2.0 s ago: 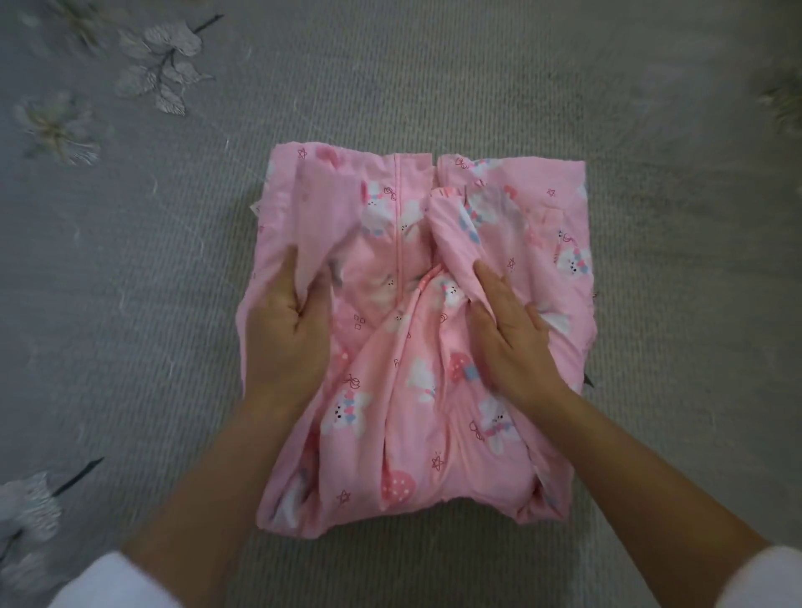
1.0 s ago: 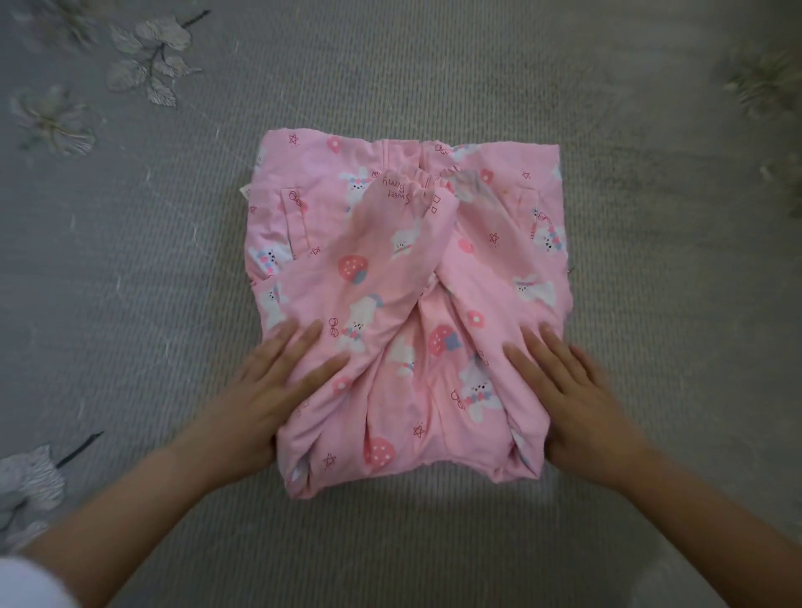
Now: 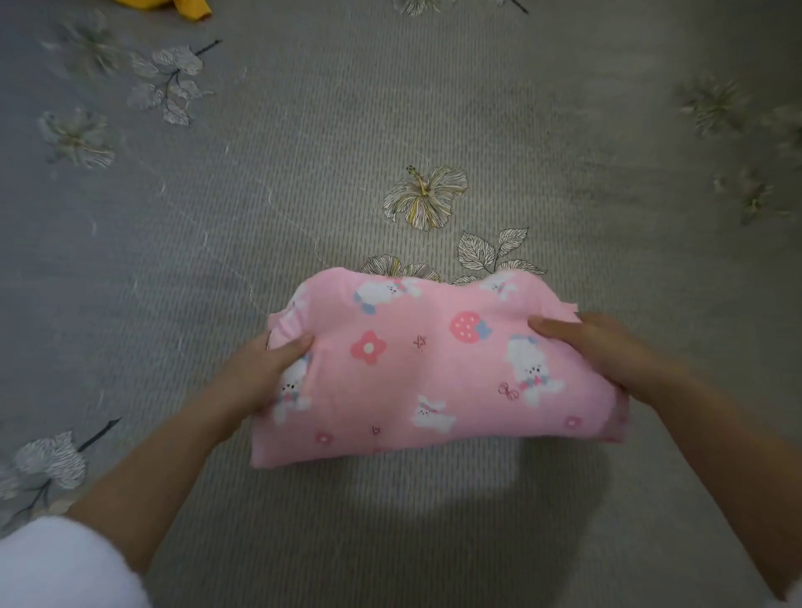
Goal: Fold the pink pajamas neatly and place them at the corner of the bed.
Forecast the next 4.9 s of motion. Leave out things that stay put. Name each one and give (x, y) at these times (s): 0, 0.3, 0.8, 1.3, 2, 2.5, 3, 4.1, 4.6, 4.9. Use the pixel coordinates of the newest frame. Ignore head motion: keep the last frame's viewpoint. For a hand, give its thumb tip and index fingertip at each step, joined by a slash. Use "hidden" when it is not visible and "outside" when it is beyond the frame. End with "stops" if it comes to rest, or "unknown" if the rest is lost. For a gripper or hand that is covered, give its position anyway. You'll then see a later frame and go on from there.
pink patterned pajamas: (432, 361) (423, 354) (426, 366) (428, 385) outside hidden hidden outside outside outside
left hand: (323, 335)/(309, 345) (411, 361)/(402, 302) (393, 361)/(380, 319) (323, 381)/(288, 374) outside/(726, 564) unknown
right hand: (529, 323)/(528, 336) (525, 297)/(548, 285) (501, 324)/(489, 290) (524, 354)/(549, 362) outside unknown

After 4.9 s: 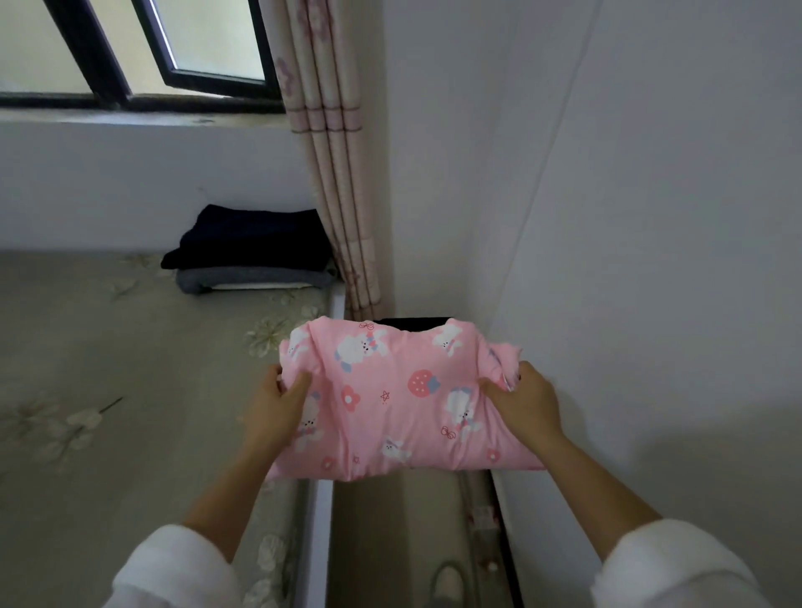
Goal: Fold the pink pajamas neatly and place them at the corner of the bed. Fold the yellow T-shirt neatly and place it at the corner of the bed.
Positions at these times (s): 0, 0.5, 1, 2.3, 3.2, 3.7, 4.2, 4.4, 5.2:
pink patterned pajamas: (401, 401) (360, 247) (266, 195) (238, 207) (253, 182) (253, 182) hidden hidden hidden
left hand: (306, 373)/(297, 374) (292, 244)/(289, 252) (201, 189)/(201, 198) (245, 210)/(229, 209) (233, 223)/(207, 220) (173, 402)/(143, 420) unknown
right hand: (483, 380)/(508, 387) (411, 231)/(430, 229) (307, 183)/(316, 188) (264, 213)/(265, 208) (261, 219)/(256, 213) (205, 371)/(178, 363) outside unknown

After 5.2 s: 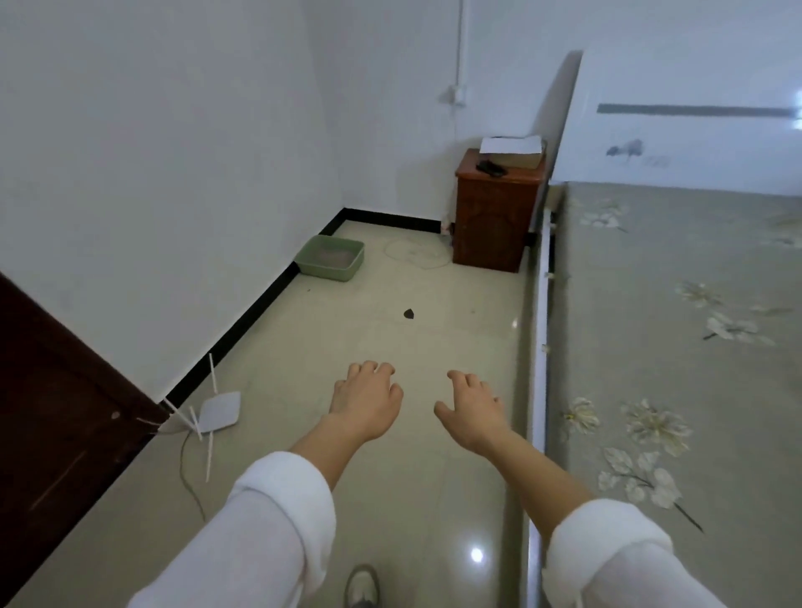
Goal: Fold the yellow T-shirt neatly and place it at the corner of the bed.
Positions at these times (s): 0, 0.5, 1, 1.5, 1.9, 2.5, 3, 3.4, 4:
left hand: (394, 379)/(390, 365) (441, 250)/(443, 246) (553, 193)/(554, 194) (606, 162)/(609, 162) (633, 147)/(637, 150) (692, 170)/(694, 174) (715, 214)/(725, 213) (743, 222)/(754, 216) (744, 220)/(756, 215)
right hand: (438, 399)/(452, 371) (478, 280)/(499, 268) (575, 217)/(594, 213) (626, 179)/(646, 176) (652, 163)/(672, 164) (715, 187)/(734, 191) (727, 223)/(746, 229) (761, 232)/(784, 236) outside

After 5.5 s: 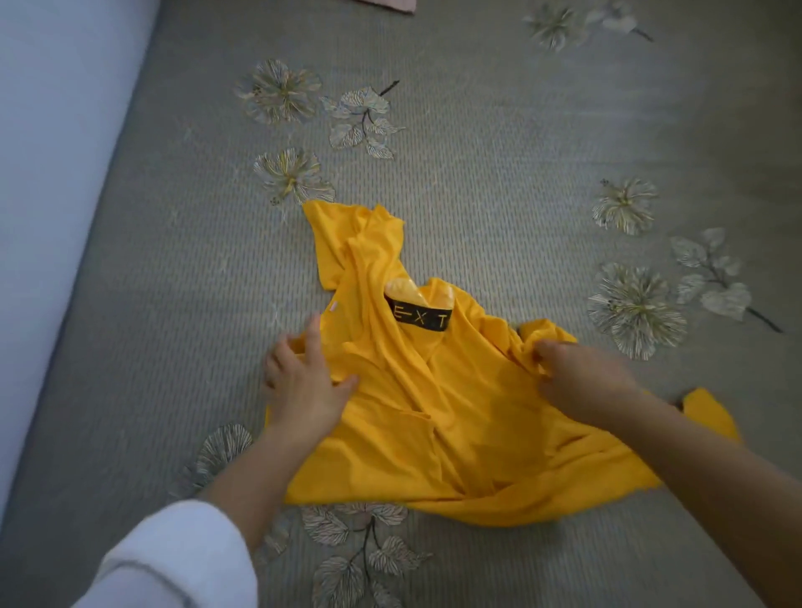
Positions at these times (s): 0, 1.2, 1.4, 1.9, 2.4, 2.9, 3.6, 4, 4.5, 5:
yellow T-shirt: (457, 407) (487, 396) (521, 403) outside hidden outside outside (659, 285) (627, 327) (607, 332)
left hand: (355, 370)/(317, 318) (372, 304)/(373, 308) (369, 283)/(367, 277) unknown
right hand: (541, 372)/(537, 362) (473, 448)/(484, 451) (618, 420)/(628, 425) unknown

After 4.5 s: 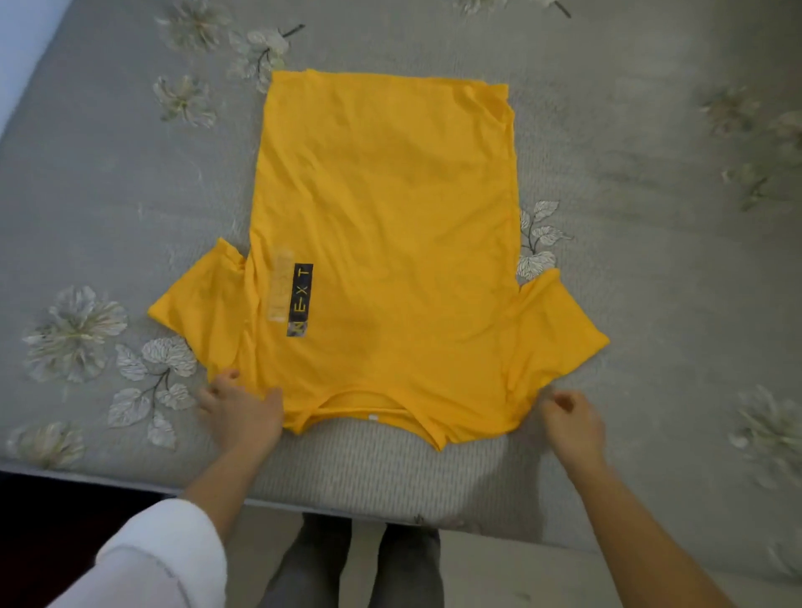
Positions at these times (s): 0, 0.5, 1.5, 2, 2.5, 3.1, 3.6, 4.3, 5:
yellow T-shirt: (386, 257) (391, 265) (385, 269) (373, 256) (359, 251) (372, 255) (377, 257) (397, 315) (397, 311)
left hand: (274, 392)/(234, 380) (507, 446)/(515, 402) (486, 448)/(495, 423) (176, 360)/(179, 363) (166, 296)/(163, 303) (284, 364)/(284, 316) (278, 445)/(317, 385) (293, 450)/(290, 464) (303, 279)/(292, 275)
right hand: (545, 398)/(543, 404) (600, 358)/(608, 365) (473, 355)/(469, 321) (295, 378)/(292, 321) (287, 413)/(285, 330) (312, 378)/(331, 328) (463, 449)/(451, 386) (490, 434)/(507, 438) (508, 278)/(507, 286)

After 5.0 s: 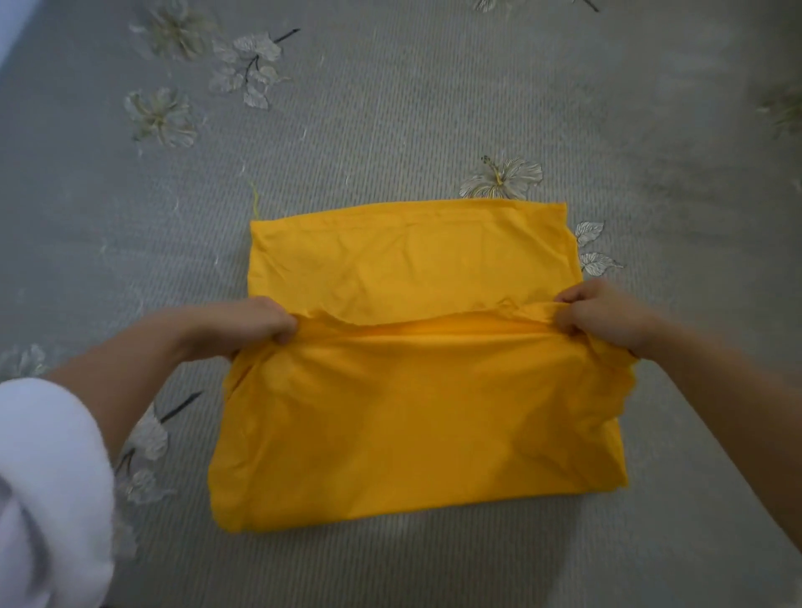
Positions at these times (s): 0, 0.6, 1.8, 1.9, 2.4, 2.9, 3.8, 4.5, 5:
yellow T-shirt: (420, 370) (426, 323) (427, 321) (429, 328) (416, 369) (406, 363) (319, 350) (308, 362) (319, 405)
left hand: (299, 333)/(284, 331) (290, 230)/(264, 215) (282, 416)/(247, 385) (266, 424)/(245, 392) (485, 521)/(472, 453) (570, 517)/(570, 476) (199, 441)/(202, 426) (188, 417)/(171, 407) (226, 390)/(185, 338)
right hand: (559, 323)/(558, 333) (531, 223)/(558, 193) (581, 393)/(601, 410) (587, 405)/(602, 419) (616, 397)/(610, 412) (562, 317)/(579, 315) (272, 242)/(294, 221) (397, 376)/(407, 379) (308, 326)/(278, 260)

